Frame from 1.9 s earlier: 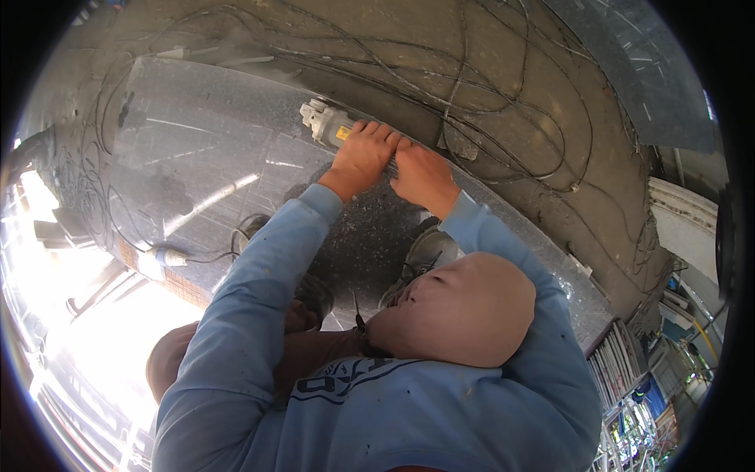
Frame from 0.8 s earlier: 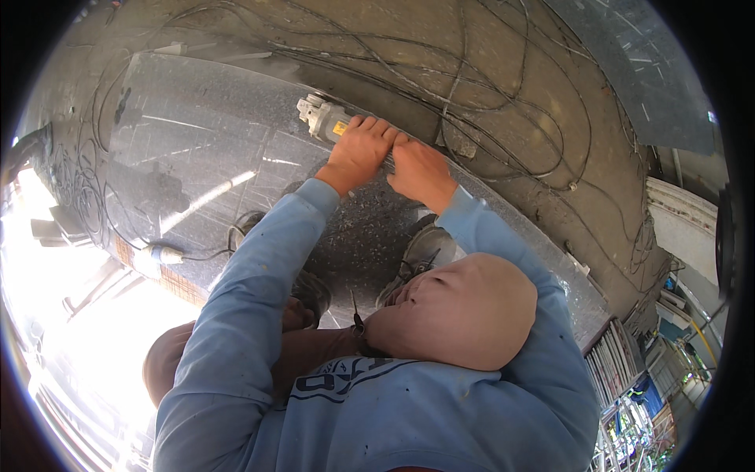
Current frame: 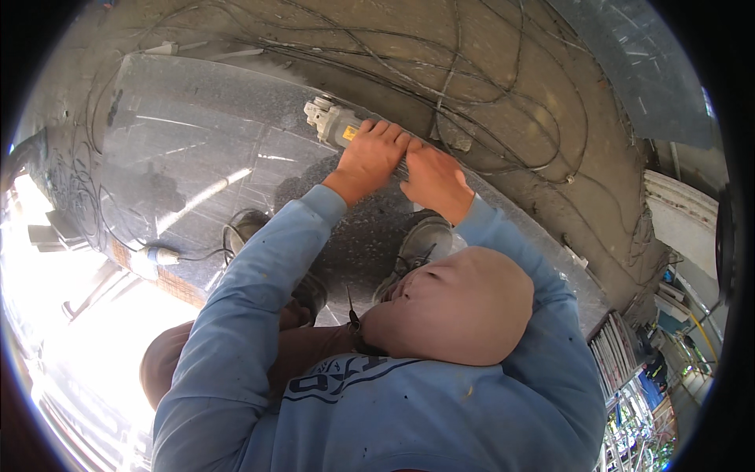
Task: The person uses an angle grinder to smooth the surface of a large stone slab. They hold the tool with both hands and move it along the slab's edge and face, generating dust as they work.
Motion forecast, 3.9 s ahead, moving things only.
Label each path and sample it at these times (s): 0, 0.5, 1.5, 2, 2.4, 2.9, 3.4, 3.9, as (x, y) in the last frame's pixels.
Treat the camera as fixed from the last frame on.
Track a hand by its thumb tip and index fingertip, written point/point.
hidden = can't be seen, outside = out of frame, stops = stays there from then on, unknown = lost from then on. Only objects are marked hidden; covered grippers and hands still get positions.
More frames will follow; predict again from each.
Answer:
left hand: (392, 155)/(406, 142) (376, 146)/(391, 135) (374, 147)/(389, 134) (394, 156)/(408, 146) (381, 152)/(395, 138) (374, 147)/(388, 134) (392, 156)/(407, 144) (378, 149)/(393, 136)
right hand: (408, 181)/(414, 159) (394, 172)/(400, 152) (398, 169)/(398, 153) (414, 182)/(416, 164) (406, 171)/(404, 162) (401, 171)/(398, 158) (417, 178)/(414, 165) (404, 171)/(403, 159)

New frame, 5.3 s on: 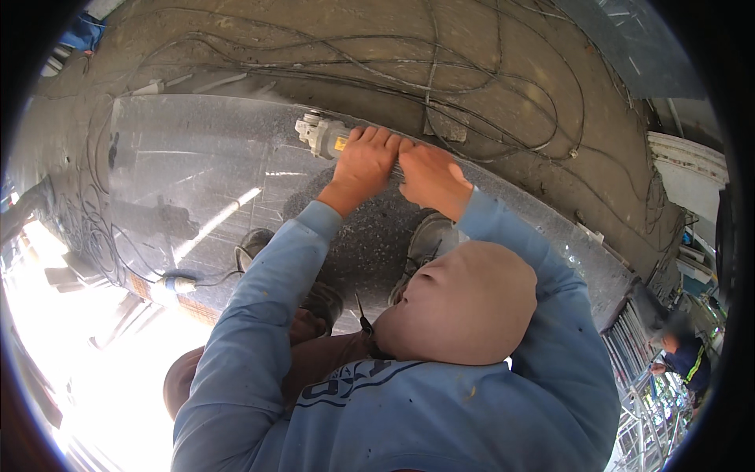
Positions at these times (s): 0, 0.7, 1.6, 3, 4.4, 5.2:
left hand: (386, 158)/(396, 146) (370, 152)/(384, 137) (392, 161)/(401, 149) (380, 155)/(391, 145) (373, 153)/(387, 139) (387, 159)/(398, 147)
right hand: (415, 178)/(411, 162) (399, 169)/(395, 157) (419, 178)/(414, 165) (408, 174)/(402, 162) (403, 171)/(398, 159) (416, 176)/(411, 164)

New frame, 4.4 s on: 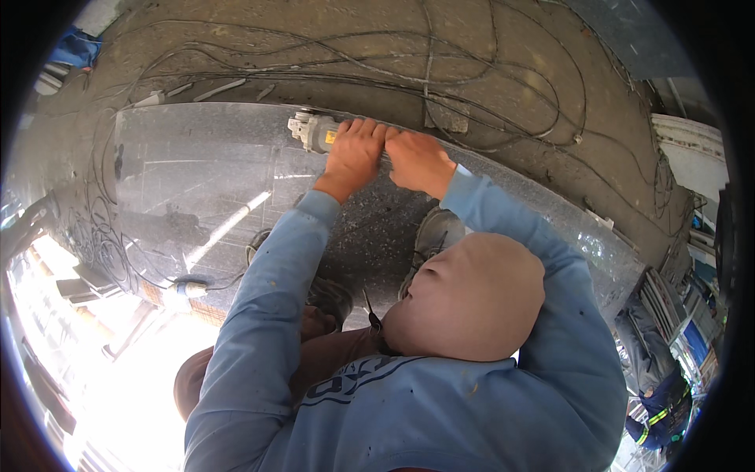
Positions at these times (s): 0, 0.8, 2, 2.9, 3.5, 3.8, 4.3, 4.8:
gray angle grinder: (323, 133) (333, 138) (331, 138) (349, 141) (335, 136) (362, 144) (340, 137) (355, 140)
left hand: (374, 149)/(386, 134) (388, 154)/(398, 140) (385, 152)/(396, 137) (407, 158)/(414, 146) (390, 151)/(398, 138) (419, 161)/(424, 148) (395, 155)/(402, 137) (411, 158)/(419, 142)
right hand: (404, 164)/(398, 153) (417, 168)/(411, 156) (414, 168)/(407, 155) (431, 178)/(429, 162) (413, 172)/(412, 153) (438, 188)/(439, 159) (416, 177)/(415, 151) (432, 183)/(432, 156)

